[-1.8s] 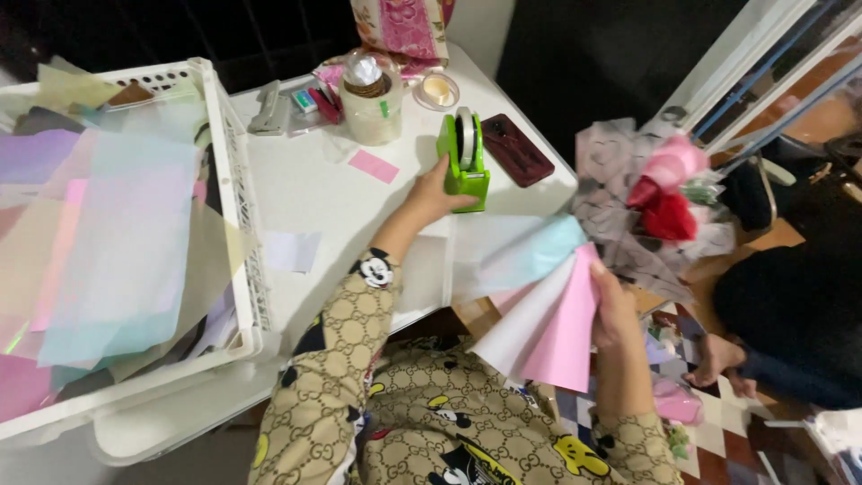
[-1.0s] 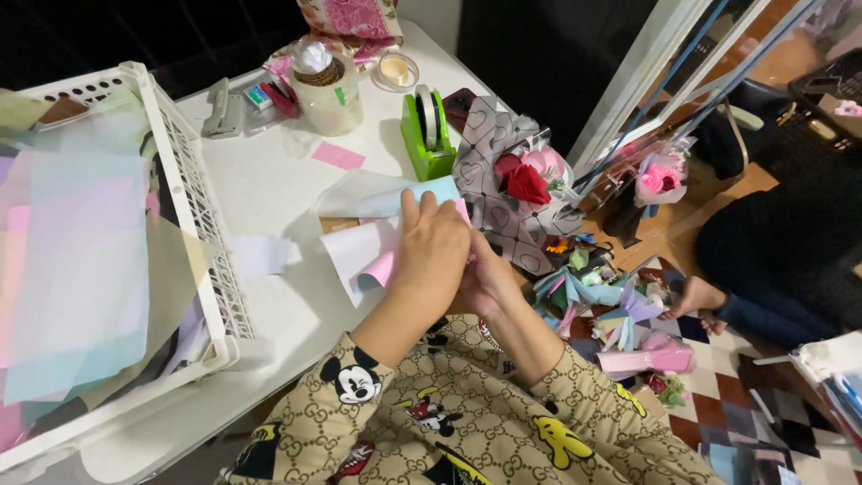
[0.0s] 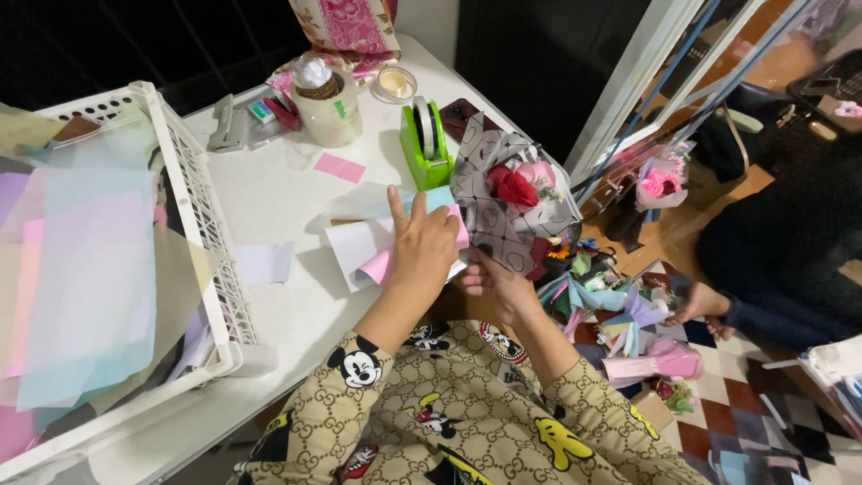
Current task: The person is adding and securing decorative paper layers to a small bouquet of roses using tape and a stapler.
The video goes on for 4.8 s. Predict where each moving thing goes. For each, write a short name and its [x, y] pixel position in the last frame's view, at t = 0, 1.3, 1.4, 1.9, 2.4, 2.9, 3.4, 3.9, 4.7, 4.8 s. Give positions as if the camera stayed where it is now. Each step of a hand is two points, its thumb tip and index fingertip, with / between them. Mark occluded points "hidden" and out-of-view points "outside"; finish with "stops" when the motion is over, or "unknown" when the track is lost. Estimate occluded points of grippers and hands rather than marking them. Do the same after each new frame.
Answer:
left hand: [449, 245]/[451, 226] [449, 240]/[451, 222] [450, 238]/[450, 222] [453, 243]/[452, 229] [459, 241]/[457, 217] [458, 239]/[457, 217] [460, 244]/[460, 220] [458, 240]/[458, 218] [460, 234]/[458, 212] [460, 234]/[464, 209]
right hand: [475, 249]/[469, 258] [434, 150]/[447, 144] [435, 149]/[448, 145] [444, 161]/[450, 161] [500, 256]/[494, 257] [489, 275]/[487, 276] [497, 270]/[493, 273] [495, 266]/[494, 271] [492, 274]/[490, 275] [488, 273]/[486, 275]

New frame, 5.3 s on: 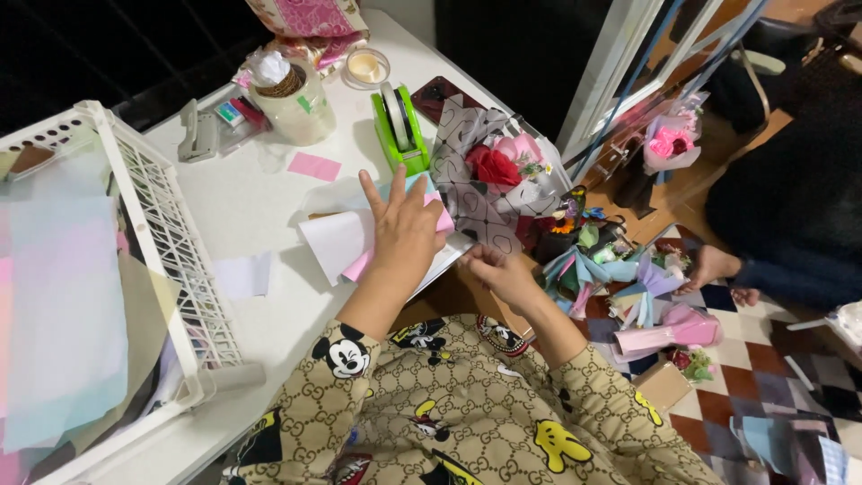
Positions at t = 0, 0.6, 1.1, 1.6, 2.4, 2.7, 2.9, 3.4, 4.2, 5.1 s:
paper-wrapped rose bouquet: [469, 197] [469, 198] [474, 195] [479, 196] [476, 186] [469, 176] [470, 179] [493, 200] [512, 220] [507, 211]
left hand: [439, 234]/[437, 209] [447, 235]/[439, 211] [452, 235]/[442, 205] [454, 234]/[445, 202] [468, 223]/[448, 194] [463, 205]/[449, 173] [403, 169]/[411, 149] [417, 169]/[412, 140] [422, 157]/[427, 161] [368, 204]/[369, 225]
right hand: [465, 260]/[464, 264] [467, 265]/[465, 269] [473, 265]/[473, 263] [473, 255]/[473, 256] [464, 199]/[454, 227] [452, 199]/[460, 224] [455, 203]/[462, 229] [478, 230]/[481, 254] [503, 253]/[499, 267] [528, 249]/[518, 269]

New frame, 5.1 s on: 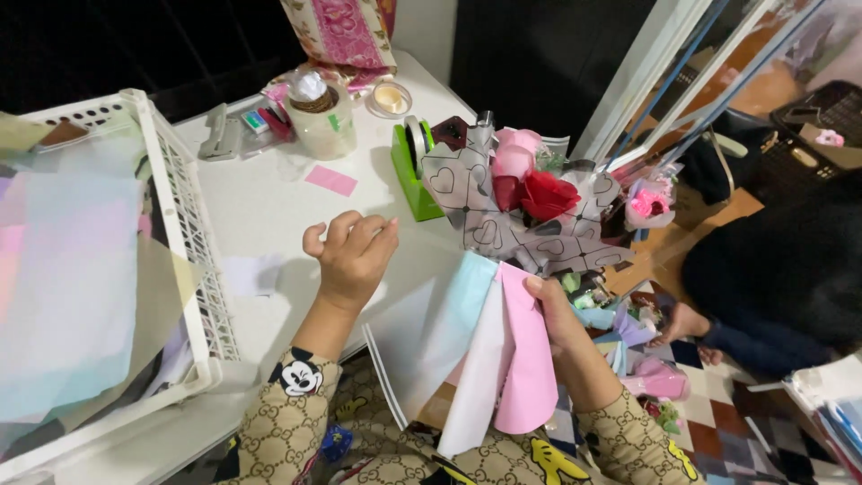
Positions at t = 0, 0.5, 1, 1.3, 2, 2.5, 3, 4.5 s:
paper-wrapped rose bouquet: [512, 242] [452, 233] [404, 237] [374, 231] [384, 136] [225, 165] [291, 158] [347, 105]
left hand: [392, 219]/[389, 238] [363, 274]/[362, 296] [348, 284]/[351, 299] [337, 297]/[330, 296] [365, 246]/[202, 154] [315, 210]/[240, 176] [357, 204]/[281, 166] outside
right hand: [528, 279]/[516, 297] [492, 253]/[455, 270] [440, 271]/[408, 300] [411, 269]/[382, 246] [411, 185]/[405, 139] [422, 216]/[410, 196] [422, 198]/[422, 154] [369, 161]/[380, 123]

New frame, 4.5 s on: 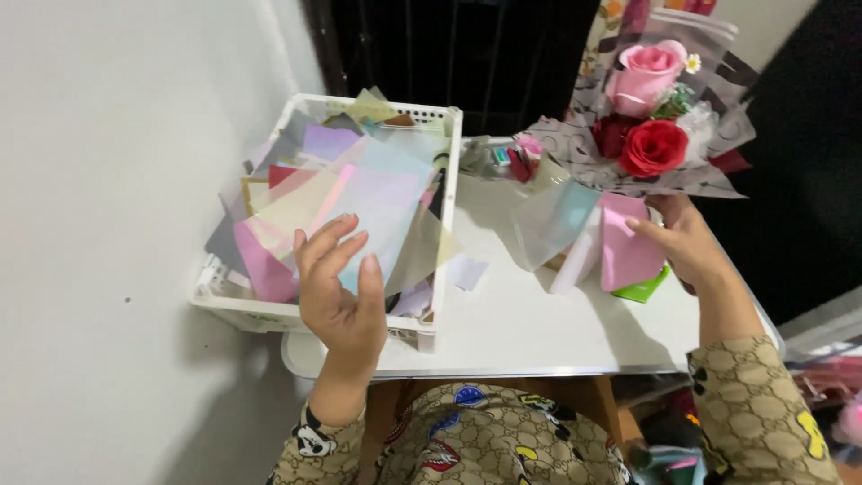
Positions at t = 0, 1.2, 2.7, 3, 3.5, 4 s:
paper-wrapped rose bouquet: [630, 168] [626, 164] [606, 154] [605, 168] [595, 201] [608, 165]
pink paper sheet: [337, 199] [349, 212] [238, 49] [467, 332] [548, 317] [536, 350]
left hand: [368, 256]/[366, 245] [340, 181]/[318, 169] [151, 92]/[145, 90] [440, 300]/[442, 291] [578, 271]/[539, 216] [553, 304]/[536, 255]
right hand: [631, 218]/[645, 192] [603, 217]/[662, 192] [587, 242]/[644, 196] [582, 261]/[641, 219] [608, 252]/[644, 211] [613, 209]/[629, 222]

